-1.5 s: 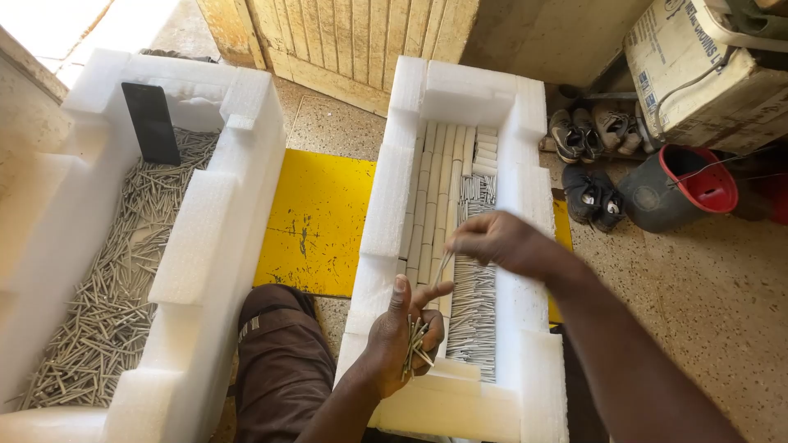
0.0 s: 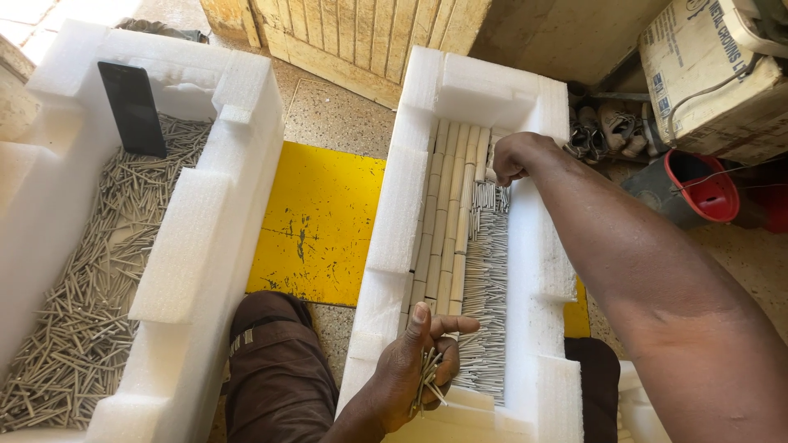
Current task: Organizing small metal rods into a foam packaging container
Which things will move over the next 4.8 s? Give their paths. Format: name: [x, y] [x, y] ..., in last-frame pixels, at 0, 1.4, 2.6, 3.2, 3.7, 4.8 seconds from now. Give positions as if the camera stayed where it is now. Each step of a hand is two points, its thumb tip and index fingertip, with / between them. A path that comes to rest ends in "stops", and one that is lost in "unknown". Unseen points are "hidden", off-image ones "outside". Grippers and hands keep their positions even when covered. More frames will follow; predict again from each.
handful of small metal rods: [427, 375] [436, 396] [428, 378] stops
right hand: [500, 184]/[510, 186] [439, 372]/[437, 369] [517, 183]/[526, 179] [506, 182]/[525, 170] [509, 174]/[523, 172] [517, 179]/[514, 187]

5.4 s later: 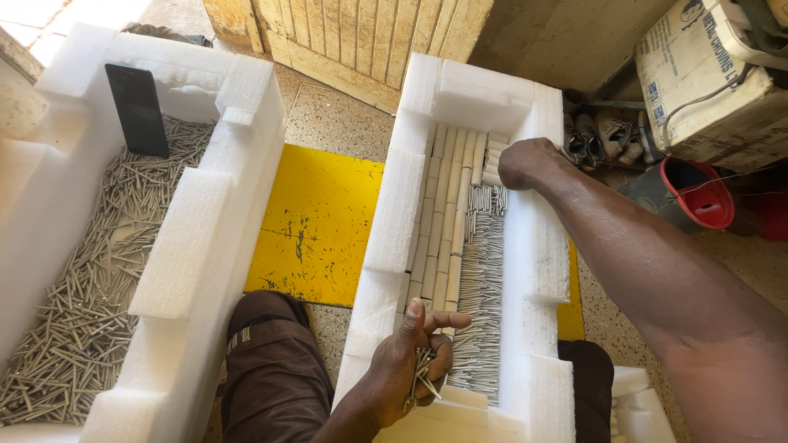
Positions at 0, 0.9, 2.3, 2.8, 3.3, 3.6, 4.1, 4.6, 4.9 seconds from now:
few thin metal rods: hidden hidden hidden [501, 245] [515, 193] [512, 192] hidden hidden hidden
left hand: [406, 300]/[468, 323] [382, 293]/[459, 314] [406, 297]/[450, 332] [420, 308]/[468, 339] [416, 307]/[463, 336] [416, 305]/[460, 333] stops
right hand: [521, 173]/[523, 181] [463, 412]/[447, 375] [430, 361]/[430, 356] [514, 237]/[514, 233] [523, 178]/[521, 181] [518, 178]/[512, 177] [505, 179]/[513, 183] [502, 184]/[513, 181] [506, 184]/[522, 175]

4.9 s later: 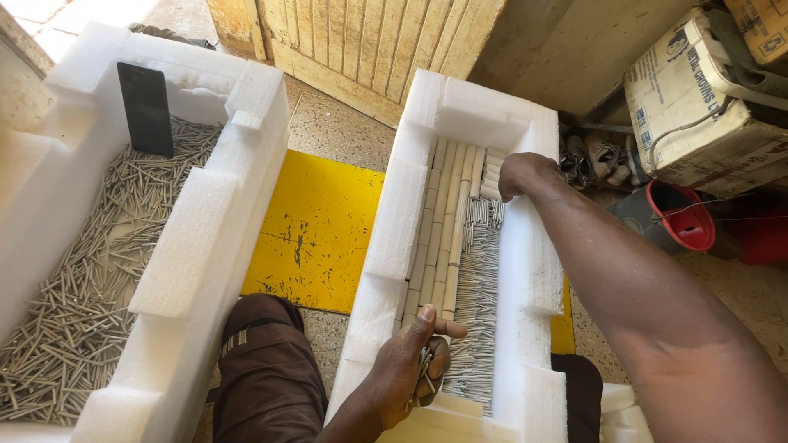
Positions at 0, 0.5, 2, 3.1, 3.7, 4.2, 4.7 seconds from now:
few thin metal rods: hidden hidden hidden hidden hidden [449, 339] [504, 216]
left hand: [421, 307]/[464, 333] [392, 300]/[463, 323] [408, 304]/[457, 343] [419, 315]/[465, 327] [413, 313]/[466, 333] [418, 310]/[464, 326] [420, 312]/[463, 332]
right hand: [506, 199]/[521, 191] [448, 360]/[441, 367] [445, 352]/[433, 347] [434, 351]/[435, 358] [438, 377]/[432, 367] [468, 331]/[467, 336] [511, 209]/[526, 214]

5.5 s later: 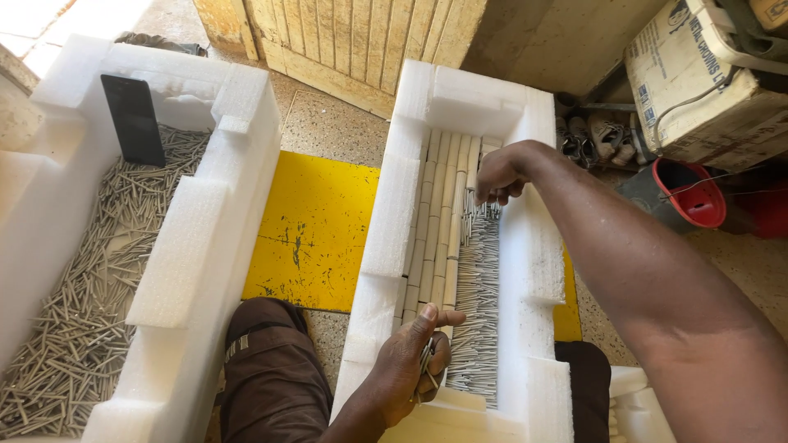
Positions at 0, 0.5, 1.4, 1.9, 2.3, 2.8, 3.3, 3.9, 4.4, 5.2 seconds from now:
handful of small metal rods: [426, 363] [425, 364] [425, 364] [420, 366] [420, 369] [421, 367] [426, 373] [428, 385] [431, 379] [411, 367]
left hand: [423, 306]/[462, 320] [422, 306]/[460, 321] [423, 307]/[459, 321] [413, 303]/[459, 319] [414, 307]/[458, 323] [405, 298]/[457, 318] [393, 306]/[457, 312] [406, 315]/[455, 313] [404, 314]/[459, 321] [409, 324]/[425, 314]
right hand: [484, 203]/[492, 202] [482, 222]/[495, 225] [469, 224]/[491, 223] [471, 216]/[495, 223] [468, 220]/[482, 216] [464, 222]/[471, 218] [442, 367]/[433, 345] [439, 382]/[441, 373] [444, 368]/[459, 378] [440, 418]/[455, 396]

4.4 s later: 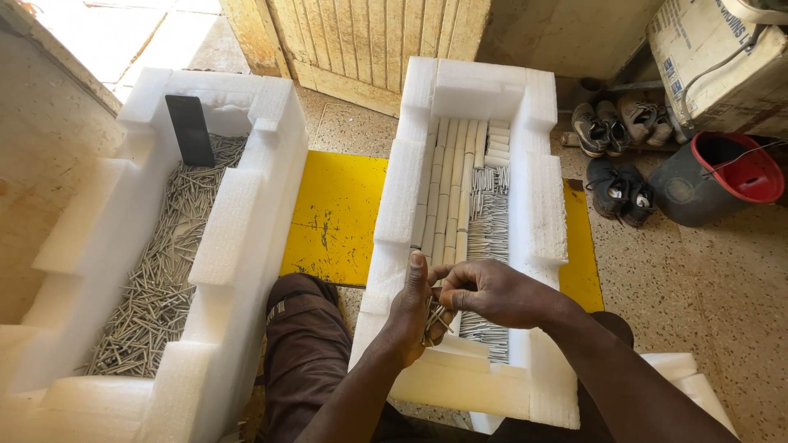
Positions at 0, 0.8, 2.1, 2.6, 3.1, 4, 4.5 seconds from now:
handful of small metal rods: [435, 317] [417, 308] hidden [449, 342] [462, 337] [420, 333] [417, 327]
left hand: [405, 258]/[461, 272] [413, 272]/[428, 265] [450, 310]/[462, 291] [442, 307]/[449, 268] [407, 292]/[417, 262] [384, 302]/[424, 299] [404, 301]/[422, 299]
right hand: [443, 304]/[458, 314] [438, 341]/[452, 325] [451, 320]/[395, 317] [462, 314]/[444, 309] [484, 305]/[461, 307] [422, 295]/[402, 327] [447, 264]/[422, 269]

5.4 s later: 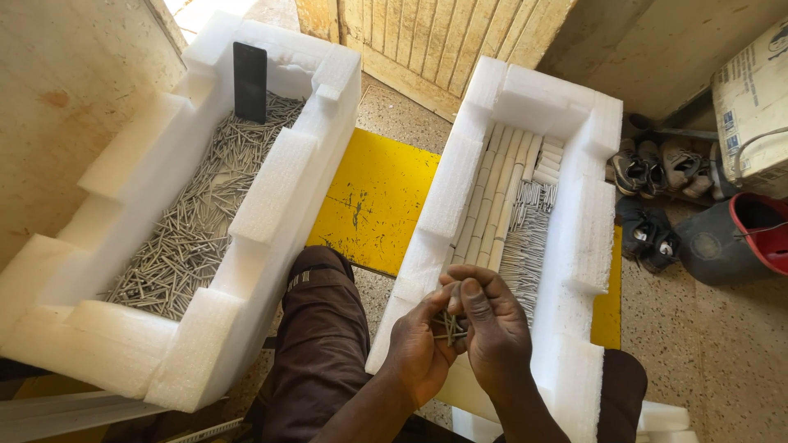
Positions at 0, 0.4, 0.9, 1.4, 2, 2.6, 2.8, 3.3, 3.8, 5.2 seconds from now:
handful of small metal rods: [447, 326] [451, 326] [451, 330] [443, 319] [447, 323] [444, 322] [440, 320] [445, 315] [443, 311] [443, 308]
left hand: [439, 289]/[460, 290] [446, 296]/[470, 301] [415, 269]/[471, 298] [421, 278]/[450, 296] [428, 287]/[452, 282] [439, 290]/[450, 278] [438, 289]/[452, 274] [438, 288]/[451, 273] [426, 279]/[459, 279] [427, 277]/[451, 271]
right hand: [472, 288]/[451, 272] [481, 306]/[474, 291] [473, 292]/[462, 286] [463, 385]/[468, 354] [465, 354]/[472, 350] [468, 336]/[464, 317] [447, 334]/[447, 315] [471, 323]/[473, 317] [461, 316]/[464, 310] [456, 340]/[460, 317]

